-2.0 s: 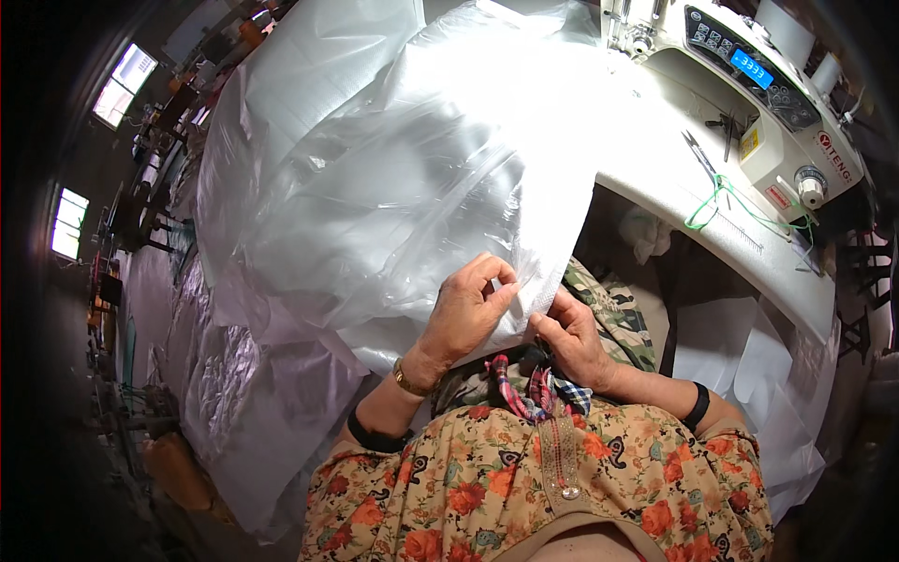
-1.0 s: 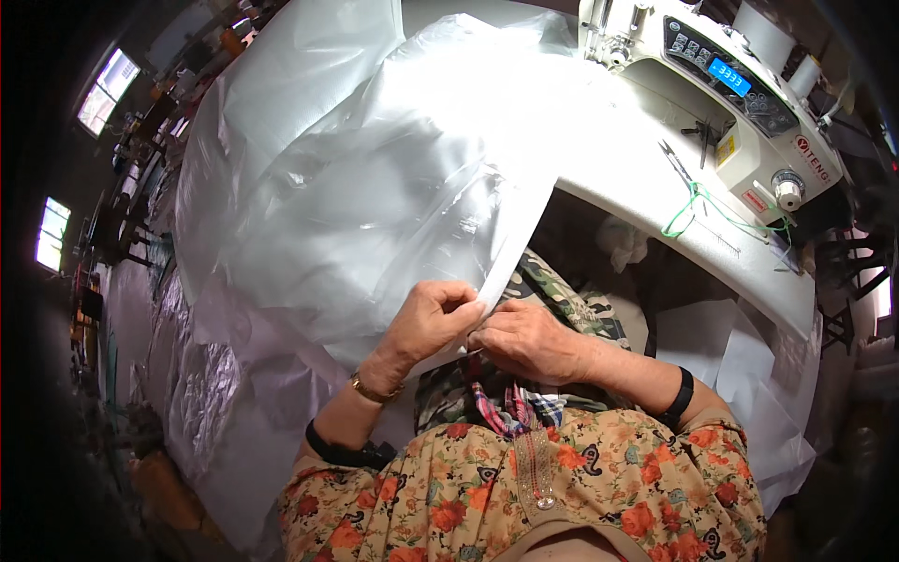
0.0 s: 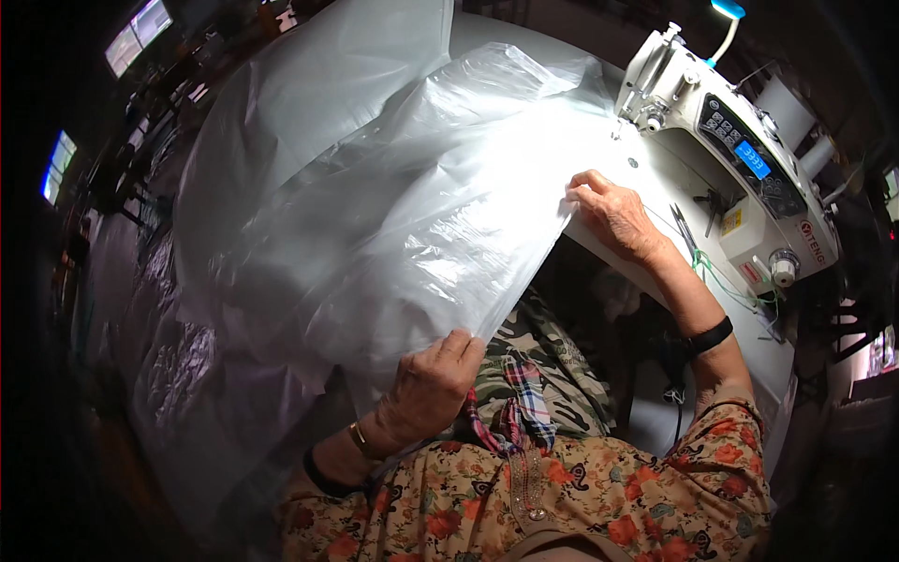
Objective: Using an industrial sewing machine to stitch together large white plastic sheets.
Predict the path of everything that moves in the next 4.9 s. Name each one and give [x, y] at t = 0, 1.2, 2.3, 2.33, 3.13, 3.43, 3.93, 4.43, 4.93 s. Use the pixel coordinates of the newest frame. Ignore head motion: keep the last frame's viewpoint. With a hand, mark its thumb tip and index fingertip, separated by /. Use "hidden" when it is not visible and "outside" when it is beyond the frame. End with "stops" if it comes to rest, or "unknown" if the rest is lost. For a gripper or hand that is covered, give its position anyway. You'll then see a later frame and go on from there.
large white plastic sheet with clear liner: [407, 225] [467, 150] [468, 154] [467, 157] [445, 190] [427, 199] [415, 186] [451, 162] [462, 184]
left hand: [465, 365]/[474, 344] [517, 306]/[522, 301] [593, 168]/[592, 147] [597, 171]/[597, 138] [478, 316]/[452, 281] [444, 302]/[447, 299] [406, 251]/[404, 246] [414, 148]/[425, 169] [358, 194]/[352, 195]
right hand: [587, 211]/[574, 201] [588, 185]/[599, 175] [597, 181]/[598, 155] [598, 180]/[598, 154] [574, 342]/[561, 326] [566, 337]/[564, 325] [596, 329]/[625, 298] [559, 204]/[541, 203] [532, 338]/[511, 344]

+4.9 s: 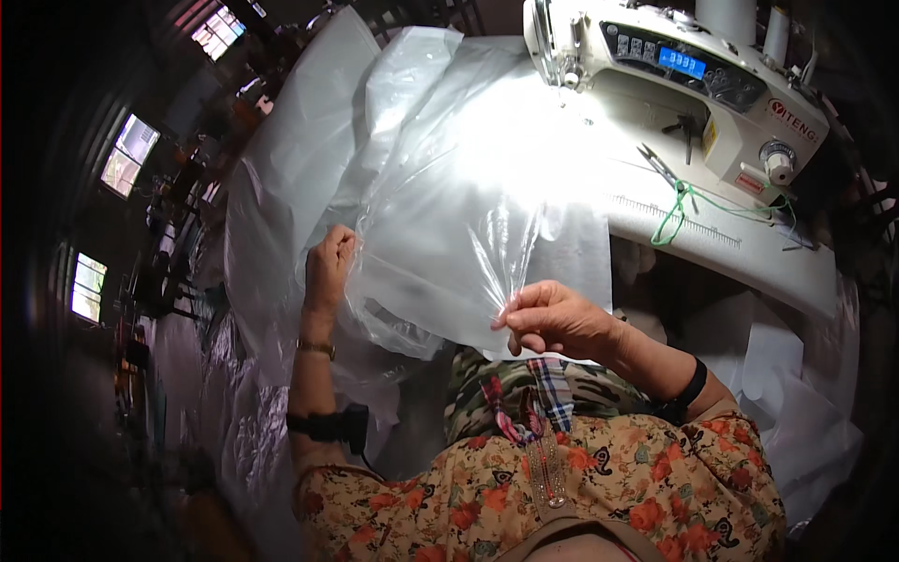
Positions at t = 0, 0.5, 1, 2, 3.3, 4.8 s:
large white plastic sheet with clear liner: [421, 204] [421, 194] [427, 218] [431, 259] [458, 245] [429, 266]
left hand: [353, 238]/[349, 241] [449, 242]/[462, 225] [518, 306]/[514, 301] [537, 374]/[537, 319] [533, 370]/[538, 360] [547, 406]/[558, 392]
right hand: [508, 316]/[493, 326] [516, 311]/[517, 304] [504, 368]/[500, 355] [564, 366]/[545, 367] [567, 347]/[558, 335] [577, 372]/[556, 386]

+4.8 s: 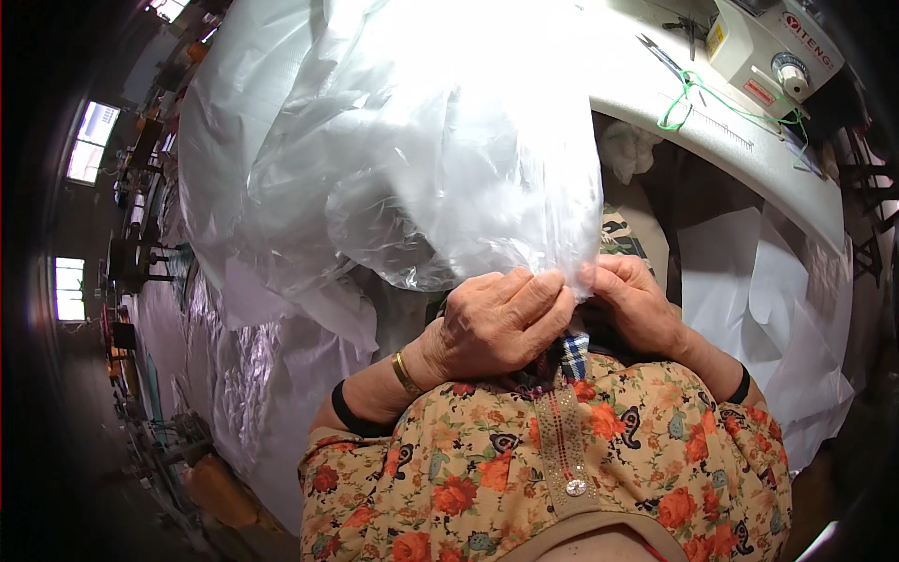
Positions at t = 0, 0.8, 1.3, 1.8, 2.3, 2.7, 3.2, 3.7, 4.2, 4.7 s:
large white plastic sheet with clear liner: [393, 140] [380, 157] [378, 159] [377, 157] [357, 151] [358, 144] [364, 155] [362, 163] [373, 159] [380, 92]
left hand: [548, 312]/[562, 293] [556, 320]/[564, 298] [534, 331]/[522, 291] [327, 274]/[322, 262] [547, 361]/[559, 321] [466, 246]/[531, 231] [533, 262]/[538, 247] [536, 265]/[547, 254] [563, 383]/[586, 354] [511, 296]/[525, 282]
right hand: [583, 269]/[556, 288] [581, 275]/[575, 310] [576, 263]/[563, 306] [556, 264]/[546, 306] [540, 257]/[531, 309] [533, 264]/[533, 307] [543, 283]/[572, 302] [544, 303]/[574, 300] [545, 242]/[538, 258] [530, 225]/[538, 251]

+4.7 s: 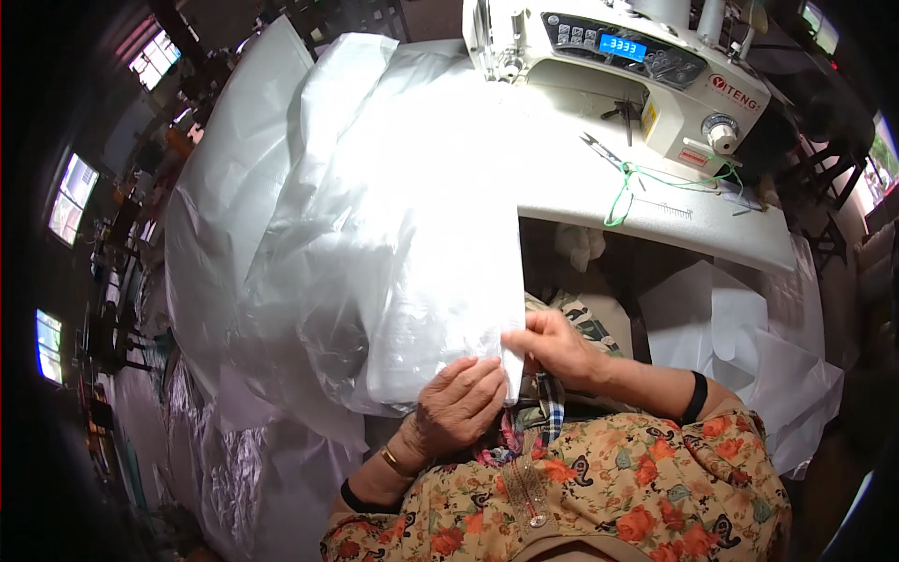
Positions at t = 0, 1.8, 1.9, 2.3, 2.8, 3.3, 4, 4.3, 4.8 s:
large white plastic sheet with clear liner: [358, 225] [362, 278] [361, 275] [356, 236] [346, 224] [344, 216] [353, 221] [354, 220] [360, 204]
left hand: [494, 397]/[504, 383] [496, 396]/[503, 387] [496, 398]/[504, 387] [494, 411]/[503, 401] [473, 404]/[480, 399] [469, 412]/[476, 403] [484, 402]/[480, 398] [490, 404]/[484, 398] [484, 386]/[479, 385]
right hand: [501, 334]/[512, 354] [500, 364]/[519, 388] [499, 364]/[517, 389] [497, 244]/[506, 278] [486, 196]/[499, 212] [499, 139]/[493, 136] [497, 136]/[499, 126] [499, 143]/[504, 132] [489, 165]/[497, 139]

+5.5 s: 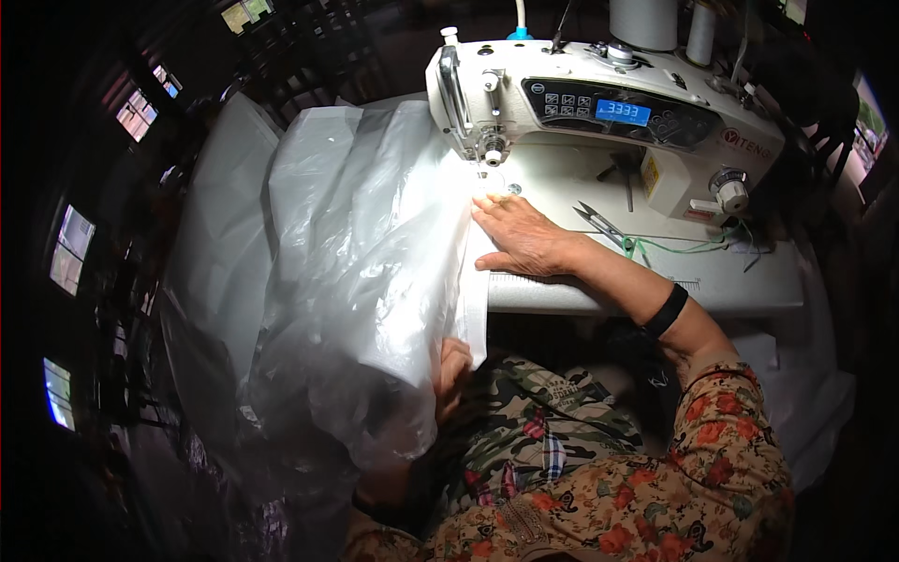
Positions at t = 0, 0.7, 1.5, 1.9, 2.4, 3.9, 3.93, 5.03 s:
large white plastic sheet with clear liner: [344, 274] [333, 256] [310, 270] [314, 268] [314, 267] [313, 259] [316, 257] [297, 292]
left hand: [464, 375]/[464, 368] [477, 236]/[467, 237] [478, 204]/[473, 202] [482, 198]/[472, 198] [474, 205]/[474, 205] [481, 207]/[496, 186] [488, 209]/[513, 182] [203, 355]/[201, 350]
right hand: [479, 266]/[479, 207] [490, 238]/[477, 209] [492, 198]/[497, 197] [501, 198]/[505, 199] [504, 203]/[504, 201] [501, 204]/[505, 198] [501, 204]/[505, 195] [503, 346]/[497, 331]

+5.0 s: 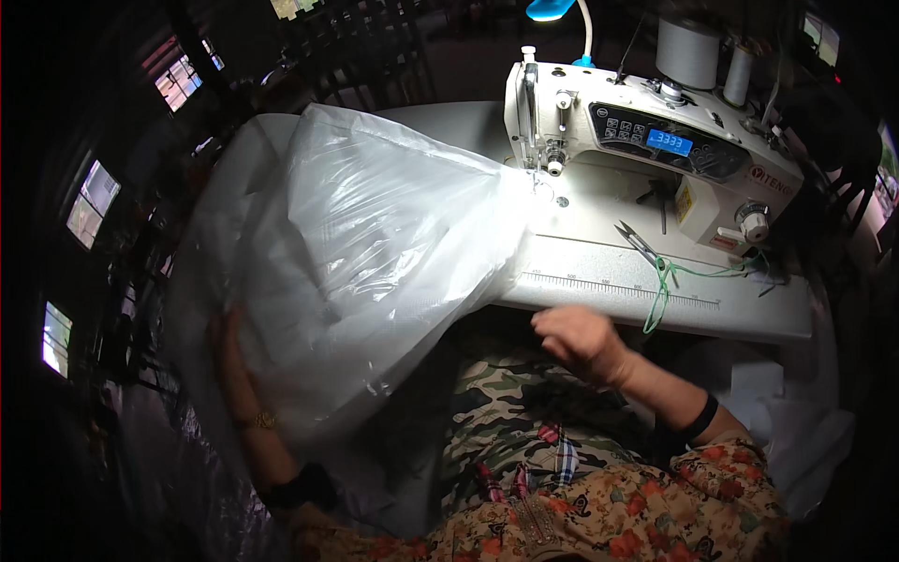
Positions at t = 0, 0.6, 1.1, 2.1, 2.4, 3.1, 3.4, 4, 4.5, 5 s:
large white plastic sheet with clear liner: [344, 267] [372, 284] [378, 298] [381, 303] [379, 310] [395, 316] [390, 308] [393, 312] [393, 321] [380, 323]
left hand: [236, 310]/[234, 305] [409, 253]/[403, 237] [397, 256]/[394, 238] [395, 250]/[393, 232] [398, 251]/[395, 232] [365, 264]/[360, 244] [521, 392]/[511, 353] [420, 387]/[413, 388] [512, 426]/[509, 420] [508, 408]/[490, 414]
right hand: [544, 342]/[541, 327] [434, 455]/[417, 450] [447, 335]/[444, 334] [439, 364]/[426, 368] [422, 365]/[414, 375] [513, 424]/[512, 437] [497, 400]/[486, 403] [515, 405]/[507, 414] [512, 428]/[505, 431] [502, 443]/[503, 433]

